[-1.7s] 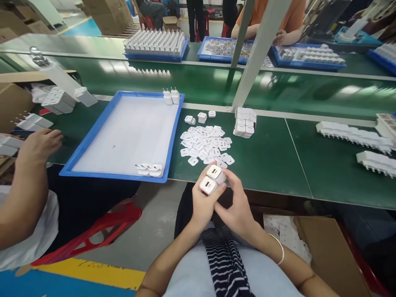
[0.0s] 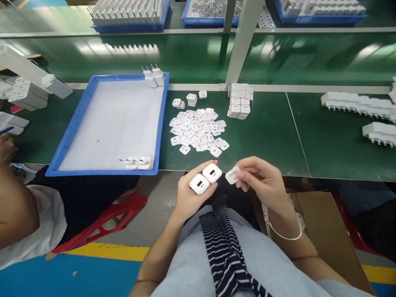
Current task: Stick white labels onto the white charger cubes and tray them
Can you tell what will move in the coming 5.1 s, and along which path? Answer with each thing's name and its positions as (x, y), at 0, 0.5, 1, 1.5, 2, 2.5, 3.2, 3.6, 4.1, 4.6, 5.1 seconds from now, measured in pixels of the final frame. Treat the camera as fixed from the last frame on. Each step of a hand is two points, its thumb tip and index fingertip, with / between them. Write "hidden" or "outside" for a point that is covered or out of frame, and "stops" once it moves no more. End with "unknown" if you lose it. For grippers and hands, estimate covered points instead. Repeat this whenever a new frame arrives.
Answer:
pair of white charger cubes: (205, 178) (214, 184) (214, 186) (213, 188) (213, 187) (206, 179) (196, 180) (195, 179) (195, 178) (196, 179) (201, 177)
white square label: (233, 175) (221, 178) (221, 179) (219, 182) (220, 180) (212, 175) (201, 175) (201, 175) (201, 175) (201, 175) (207, 173)
left hand: (217, 184)/(214, 164) (217, 187)/(223, 167) (215, 188)/(223, 168) (212, 190)/(222, 170) (213, 189)/(222, 170) (217, 186)/(215, 167) (205, 185)/(202, 169) (205, 185)/(202, 169) (204, 184)/(202, 169) (205, 185)/(203, 169) (212, 186)/(210, 167)
right hand: (235, 172)/(233, 171) (225, 177)/(220, 171) (222, 180)/(218, 171) (220, 182)/(217, 168) (220, 181)/(222, 169) (212, 176)/(215, 165) (223, 143)/(226, 142) (235, 141)/(229, 143) (227, 147)/(228, 144) (224, 148)/(228, 145) (215, 156)/(219, 151)

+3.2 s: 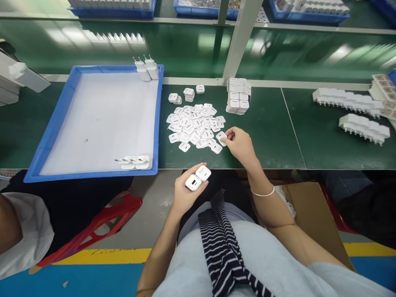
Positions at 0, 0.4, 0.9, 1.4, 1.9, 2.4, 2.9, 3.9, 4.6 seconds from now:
pair of white charger cubes: (198, 177) (197, 176) (197, 176) (198, 176) (204, 174) (210, 175) (211, 176) stops
white square label: (203, 172) (202, 172) (202, 172) (203, 172) (210, 170) (216, 169) (217, 166) (217, 171) hidden
white square label: (222, 138) (228, 140) (226, 142) (225, 142) (221, 147) (230, 165) (208, 180) (209, 182) (212, 182)
left hand: (208, 182)/(204, 166) (207, 182)/(204, 166) (207, 181)/(204, 165) (207, 182)/(205, 166) (216, 183)/(212, 164) (218, 179)/(217, 160) (220, 180)/(219, 160) (219, 181)/(222, 163) (217, 178)/(224, 162)
right hand: (223, 139)/(226, 138) (235, 137)/(230, 138) (227, 142)/(228, 140) (223, 144)/(228, 141) (217, 152)/(220, 147) (230, 168)/(224, 153) (211, 184)/(206, 178) (210, 187)/(219, 165) (209, 176)/(221, 163)

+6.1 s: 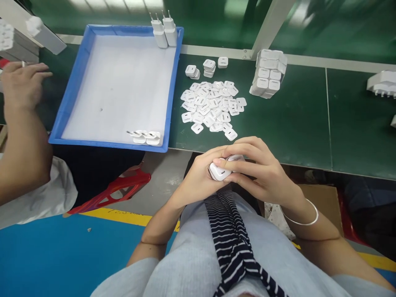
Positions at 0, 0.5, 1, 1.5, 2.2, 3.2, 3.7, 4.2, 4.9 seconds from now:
pair of white charger cubes: (225, 168) (230, 171) (232, 176) (235, 179) (234, 177) (165, 118) (142, 98) stops
pair of white charger cubes: hidden hidden hidden hidden hidden outside outside outside (337, 127)
white square label: (220, 171) (225, 174) (226, 179) (228, 182) (224, 179) hidden hidden hidden hidden
left hand: (243, 179)/(243, 157) (249, 185)/(251, 165) (249, 186)/(250, 171) (247, 184)/(249, 174) (247, 184)/(250, 164) (146, 102)/(147, 99) unknown
right hand: (227, 173)/(216, 168) (229, 178)/(221, 174) (230, 184)/(219, 178) (232, 187)/(220, 180) (239, 191)/(225, 171) (267, 150)/(261, 148) (281, 161)/(276, 159) (394, 111)/outside (314, 128)/(341, 126)

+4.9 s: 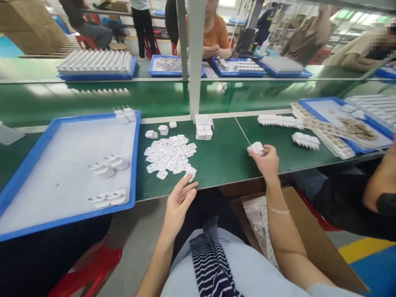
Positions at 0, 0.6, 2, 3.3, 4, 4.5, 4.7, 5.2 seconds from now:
pair of white charger cubes: (256, 149) (171, 196) (178, 196) (185, 195) (174, 198) (170, 207) (182, 206) (192, 212)
white square label: hidden hidden (195, 192) (198, 194) (185, 195) (189, 201) (201, 201) (212, 210)
white square label: hidden hidden (191, 172) (191, 172) (193, 174) (196, 179) (196, 188) (191, 213)
left hand: (194, 189)/(191, 175) (189, 191)/(180, 177) (196, 202)/(199, 181) (197, 206)/(199, 179) (190, 204)/(184, 184) (195, 212)/(186, 186) (204, 214)/(195, 181) (214, 220)/(207, 185)
right hand: (249, 152)/(263, 147) (190, 209)/(188, 186) (196, 193)/(191, 189) (197, 196)/(205, 179) (195, 177)/(195, 173) (198, 180)/(196, 175) (201, 187)/(195, 187) (196, 214)/(190, 219)

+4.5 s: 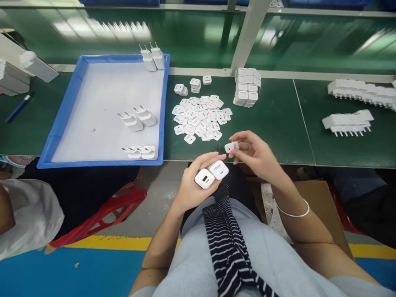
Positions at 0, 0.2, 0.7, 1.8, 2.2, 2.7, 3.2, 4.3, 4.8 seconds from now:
pair of white charger cubes: (211, 174) (225, 176) (234, 183) (235, 182) (238, 182) (240, 181) (236, 180) (233, 179) (223, 173)
white square label: (218, 170) (232, 173) (245, 185) (246, 184) (248, 184) (250, 184) hidden (240, 173) (229, 168)
white square label: (231, 148) (239, 159) (234, 186) (235, 182) (240, 182) (241, 181) (233, 180) (226, 184) (217, 177)
left hand: (223, 182)/(219, 154) (234, 186)/(230, 150) (244, 195)/(245, 157) (244, 193)/(246, 156) (246, 194)/(248, 156) (249, 194)/(250, 158) (244, 192)/(245, 161) (246, 189)/(231, 143) (232, 182)/(215, 142)
right hand: (232, 150)/(229, 144) (240, 158)/(234, 157) (233, 186)/(225, 190) (235, 181)/(225, 184) (238, 182)/(228, 185) (237, 180)/(228, 180) (231, 178)/(228, 178) (228, 182)/(227, 151) (219, 181)/(219, 148)

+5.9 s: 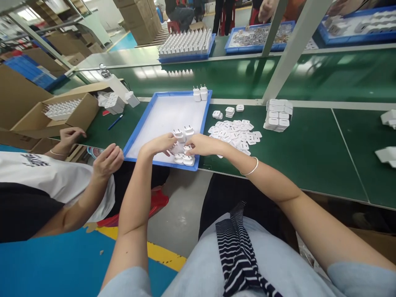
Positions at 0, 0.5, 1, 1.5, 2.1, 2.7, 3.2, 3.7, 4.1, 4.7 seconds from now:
pair of white charger cubes: hidden (388, 151) (388, 151) (387, 146) (248, 165) (219, 159) (221, 162) (218, 154) (240, 148) (249, 152)
white square label: hidden hidden hidden hidden hidden hidden hidden (229, 125) (256, 136) (290, 130)
left hand: (183, 144)/(179, 144) (179, 132)/(181, 136) (223, 143)/(223, 147) (282, 197)/(282, 201) (261, 172)/(248, 155) (226, 163)/(222, 153) (191, 161)/(207, 159) (180, 146)/(189, 149) (258, 152)/(251, 140) (265, 158)/(260, 144)

